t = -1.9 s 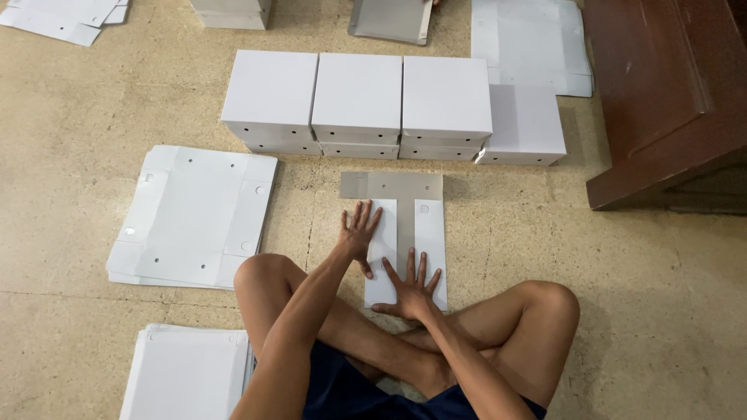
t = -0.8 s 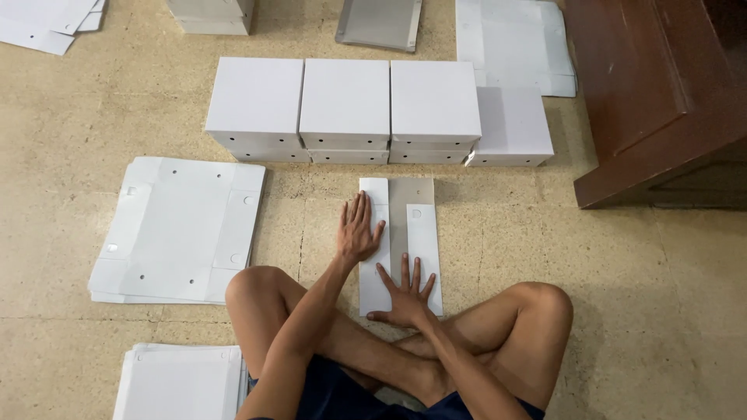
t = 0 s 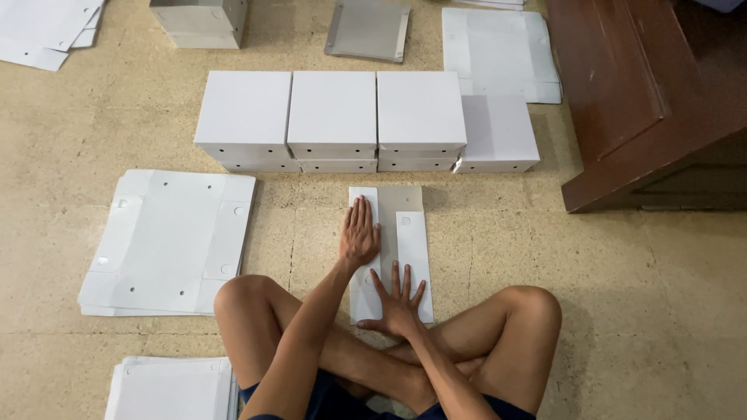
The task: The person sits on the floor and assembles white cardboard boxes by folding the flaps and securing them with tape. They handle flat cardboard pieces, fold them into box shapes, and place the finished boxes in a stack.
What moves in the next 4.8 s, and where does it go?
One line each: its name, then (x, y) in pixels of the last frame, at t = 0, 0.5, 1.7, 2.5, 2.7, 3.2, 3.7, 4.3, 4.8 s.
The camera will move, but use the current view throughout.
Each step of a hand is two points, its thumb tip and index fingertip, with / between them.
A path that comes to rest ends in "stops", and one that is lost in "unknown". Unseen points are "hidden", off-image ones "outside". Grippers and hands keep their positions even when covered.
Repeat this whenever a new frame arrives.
left hand: (379, 226)/(368, 203) (384, 245)/(370, 223) (414, 302)/(413, 261) (411, 300)/(411, 261) (409, 300)/(410, 261) (406, 292)/(401, 268) (397, 279)/(396, 264) (388, 259)/(353, 233) (368, 222)/(368, 196)
right hand: (353, 325)/(372, 272) (354, 325)/(383, 267) (417, 235)/(441, 211) (395, 202)/(410, 190) (391, 204)/(409, 190) (403, 257)/(408, 231) (400, 268)/(405, 242) (397, 263)/(420, 235) (414, 217)/(420, 195)

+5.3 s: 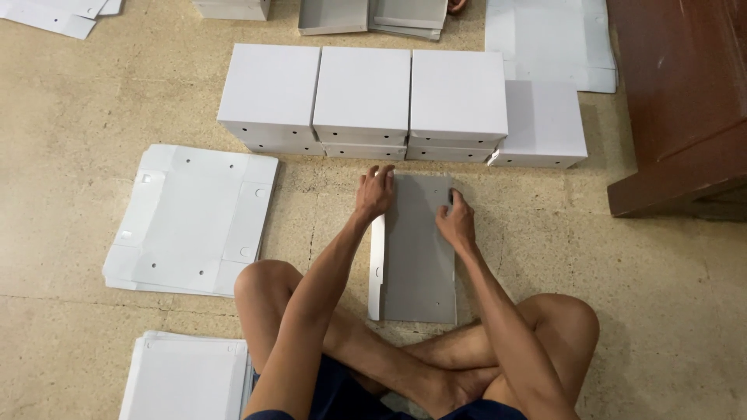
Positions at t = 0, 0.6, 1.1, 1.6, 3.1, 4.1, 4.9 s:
white cardboard box blank with grey inside: (416, 246) (418, 259) (415, 263) stops
left hand: (390, 174)/(395, 167) (379, 211)/(371, 188) (375, 215)/(378, 197) (374, 222)/(381, 201) (434, 226)/(434, 218) (462, 216)/(457, 214) (459, 217)/(456, 212)
right hand: (443, 209)/(451, 192) (449, 196)/(461, 191) (458, 220)/(452, 204) (452, 226)/(447, 206) (448, 221)/(445, 204) (450, 234)/(458, 200) (462, 214)/(456, 208)

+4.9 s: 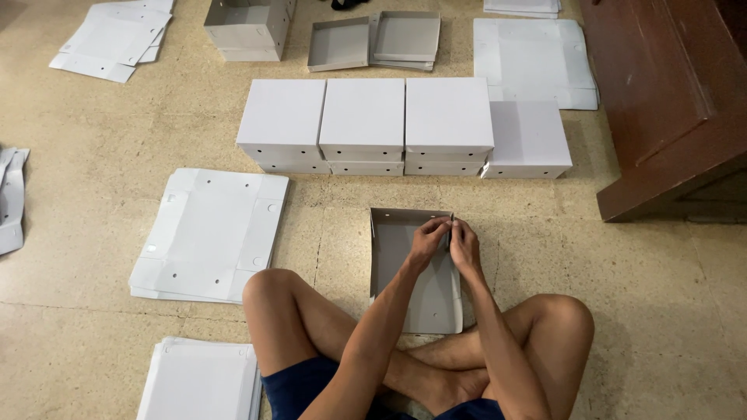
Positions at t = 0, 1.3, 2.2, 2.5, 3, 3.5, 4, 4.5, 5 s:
right hand: (456, 219)/(451, 214) (458, 223)/(454, 233) (457, 234)/(451, 232) (456, 232)/(449, 230) (451, 235)/(446, 232) (447, 227)/(448, 224) (451, 218)/(450, 224) (452, 217)/(454, 222) (453, 218)/(456, 223)

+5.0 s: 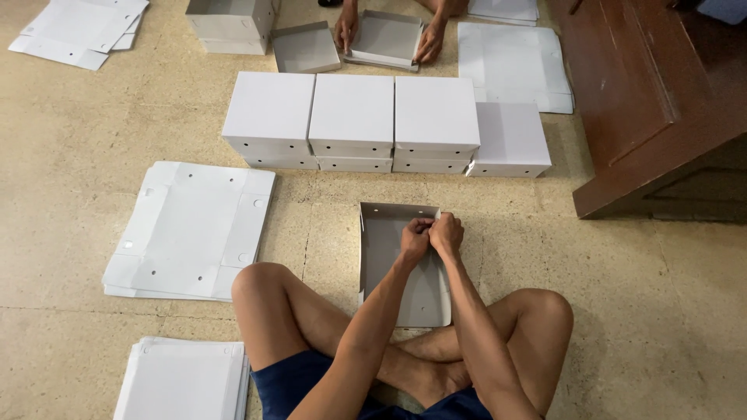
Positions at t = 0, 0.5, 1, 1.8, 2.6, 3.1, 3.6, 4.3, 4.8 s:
white cardboard box blank with grey inside: (404, 264) (405, 262) (398, 261) (406, 247) (399, 253) stops
left hand: (430, 229)/(434, 221) (424, 237)/(427, 229) (422, 241)/(426, 236) (431, 270)/(421, 276) (366, 282)/(348, 260) (361, 292)/(354, 297) (362, 293)/(351, 299) (360, 291)/(352, 291) (360, 289)/(353, 291)
right hand: (437, 219)/(440, 223) (438, 216)/(442, 206) (450, 234)/(452, 221) (401, 305)/(414, 328) (449, 280)/(446, 300) (444, 275)/(443, 287) (444, 274)/(441, 291) (443, 273)/(442, 287) (440, 273)/(442, 281)

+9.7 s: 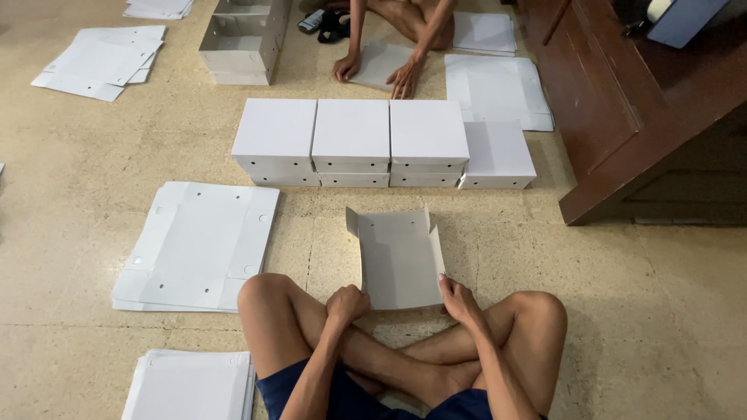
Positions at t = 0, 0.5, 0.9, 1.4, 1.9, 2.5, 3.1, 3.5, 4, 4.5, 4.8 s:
white cardboard box blank with grey inside: (398, 260) (400, 257) (393, 257) (382, 251) (380, 250) (381, 252) (381, 252) (382, 251) (390, 256) (396, 264) (400, 265)
left hand: (364, 299)/(357, 308) (402, 286)/(399, 276) (432, 312)/(434, 307) (419, 293)/(421, 293) (420, 293)/(423, 290) (420, 294)/(424, 289) (420, 296)/(424, 288) (419, 299)/(426, 295) (400, 288)/(401, 271) (356, 304)/(349, 312) (357, 305)/(351, 309)
right hand: (441, 276)/(441, 286) (442, 271)/(441, 283) (438, 276)/(434, 301) (434, 286)/(445, 298) (435, 283)/(436, 294) (433, 285)/(433, 295) (428, 286)/(428, 298) (425, 289)/(429, 296) (427, 290)/(434, 304) (433, 306)/(447, 311) (438, 306)/(450, 310)

